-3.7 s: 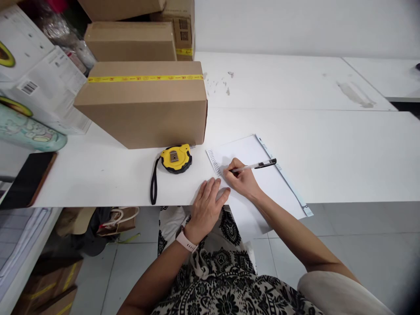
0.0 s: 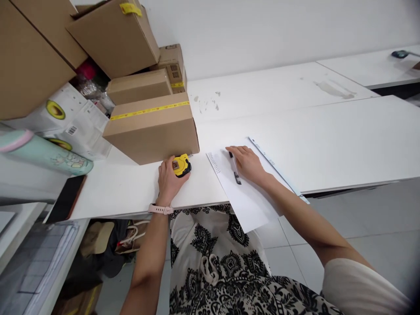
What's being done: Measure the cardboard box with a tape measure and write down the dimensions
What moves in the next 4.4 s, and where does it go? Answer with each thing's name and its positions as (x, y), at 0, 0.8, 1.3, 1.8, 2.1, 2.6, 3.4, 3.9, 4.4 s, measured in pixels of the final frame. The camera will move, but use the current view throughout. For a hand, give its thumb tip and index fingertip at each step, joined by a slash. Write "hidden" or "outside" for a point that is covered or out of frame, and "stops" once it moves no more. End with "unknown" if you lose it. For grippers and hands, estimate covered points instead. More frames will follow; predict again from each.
cardboard box with yellow tape stripe: (154, 129) (154, 129) (154, 129) (154, 129) (154, 129) (154, 129) (159, 126) (165, 156) (161, 159)
yellow and black tape measure: (180, 165) (173, 185) (96, 173) (113, 166) (120, 161) (126, 156) (97, 141) (92, 162) (89, 170)
left hand: (188, 174)/(176, 158) (180, 195)/(162, 168) (106, 179)/(97, 158) (119, 174)/(118, 153) (125, 168)/(123, 149) (129, 160)/(131, 149) (100, 127)/(109, 138) (95, 142)/(104, 157) (91, 153)/(103, 169)
right hand: (237, 157)/(226, 150) (189, 171)/(198, 170) (207, 132)/(212, 135) (203, 130)/(208, 134) (198, 125)/(204, 129) (192, 127)/(194, 132) (196, 107)/(202, 116) (195, 119)/(201, 126) (193, 123)/(198, 123)

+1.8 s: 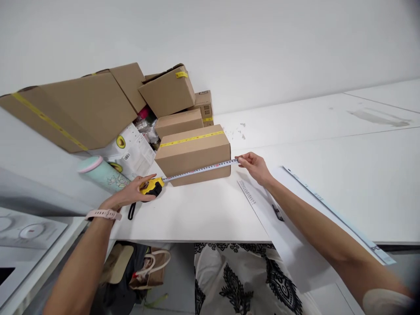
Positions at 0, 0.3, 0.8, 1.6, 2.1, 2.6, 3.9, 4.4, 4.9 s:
cardboard box with yellow tape stripe: (195, 155) (195, 155) (195, 155) (201, 154) (207, 182) (205, 185) stops
yellow and black tape measure: (152, 186) (157, 182) (164, 178) (149, 165) (144, 184) (140, 191) hidden (287, 250) (307, 262)
left hand: (156, 195)/(156, 175) (162, 189)/(161, 172) (168, 182)/(168, 171) (156, 154)/(157, 162) (152, 167)/(153, 179) (146, 176)/(149, 190) unknown
right hand: (238, 158)/(241, 161) (233, 154)/(236, 156) (227, 155)/(227, 159) (232, 137)/(237, 145) (231, 148)/(236, 154) (228, 151)/(233, 152) (226, 120)/(232, 129) (201, 144)/(211, 144) (205, 150)/(213, 147)

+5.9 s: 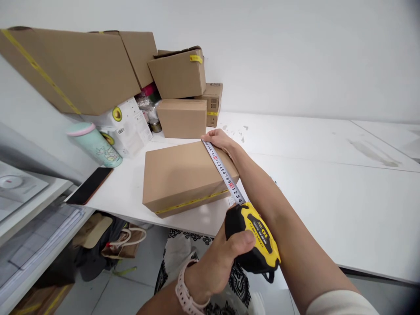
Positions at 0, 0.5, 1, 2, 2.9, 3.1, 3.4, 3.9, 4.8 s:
cardboard box with yellow tape stripe: (188, 178) (188, 178) (188, 178) (190, 176) (197, 176) stops
yellow and black tape measure: (253, 237) (238, 245) (244, 243) (133, 234) (183, 264) (197, 272) (232, 294) (238, 287) hidden
left hand: (254, 235)/(259, 223) (240, 236)/(241, 211) (255, 237)/(244, 213) (123, 236)/(118, 207) unknown
right hand: (202, 139)/(208, 142) (202, 138)/(208, 142) (203, 140)/(210, 142) (235, 165)/(236, 172) (227, 136)/(225, 129) (225, 115)/(218, 116) (211, 133)/(207, 136) (208, 139)/(209, 145) (210, 141)/(210, 145)

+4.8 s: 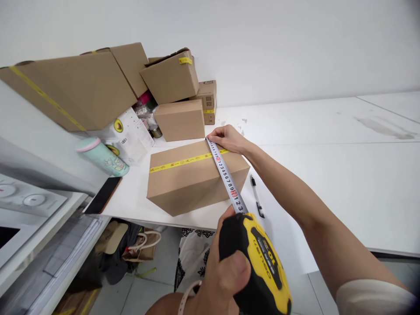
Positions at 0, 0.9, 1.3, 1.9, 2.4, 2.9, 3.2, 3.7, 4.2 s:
cardboard box with yellow tape stripe: (196, 176) (196, 176) (196, 176) (196, 176) (196, 176) (206, 173) (208, 162) (215, 145) (213, 144)
yellow and black tape measure: hidden (246, 212) (250, 276) (221, 222) (187, 171) (191, 160) (197, 147) (210, 128) (207, 128)
black and clear pen: (257, 196) (257, 196) (257, 196) (257, 196) (267, 195) (273, 191) (275, 186) (267, 186) (257, 186)
white paper pad with light blue edge: (287, 219) (287, 219) (287, 219) (287, 219) (287, 219) (287, 219) (282, 216) (275, 214) (261, 214)
right hand: (208, 139)/(209, 143) (208, 138)/(208, 141) (260, 132)/(257, 135) (261, 193)/(263, 194) (262, 193)/(259, 187) (270, 191)/(265, 186) (273, 186)/(266, 181) (267, 185)/(261, 182) (262, 191)/(256, 180)

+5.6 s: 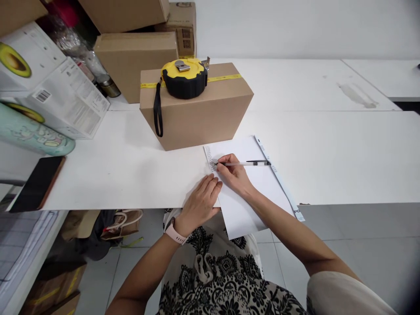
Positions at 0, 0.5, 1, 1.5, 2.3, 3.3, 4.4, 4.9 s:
right hand: (217, 164)/(220, 164) (217, 168)/(225, 171) (216, 169)/(224, 172) (216, 169)/(224, 172) (217, 169)/(225, 171) stops

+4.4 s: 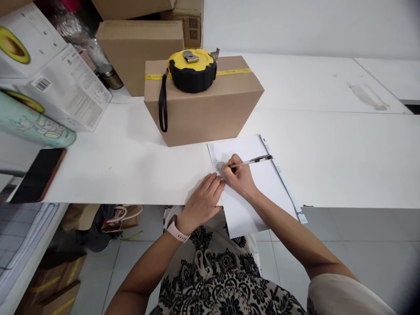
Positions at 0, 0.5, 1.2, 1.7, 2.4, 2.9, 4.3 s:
yellow and black tape measure: (193, 71) (193, 71) (193, 71) (193, 71) (193, 71) (193, 71) (90, 101)
black and clear pen: (249, 162) (250, 161) (250, 161) (250, 161) (251, 167) (241, 168) (241, 168)
left hand: (221, 200)/(227, 182) (221, 201)/(226, 182) (220, 201)/(227, 182) (220, 201)/(226, 182) (219, 202)/(226, 183) (193, 119)/(165, 70) (39, 104)/(81, 75)
right hand: (223, 166)/(230, 169) (223, 166)/(231, 170) (224, 165)/(232, 169) (225, 166)/(232, 169) (247, 157)/(239, 152) (254, 158)/(245, 148) (255, 98)/(251, 85)

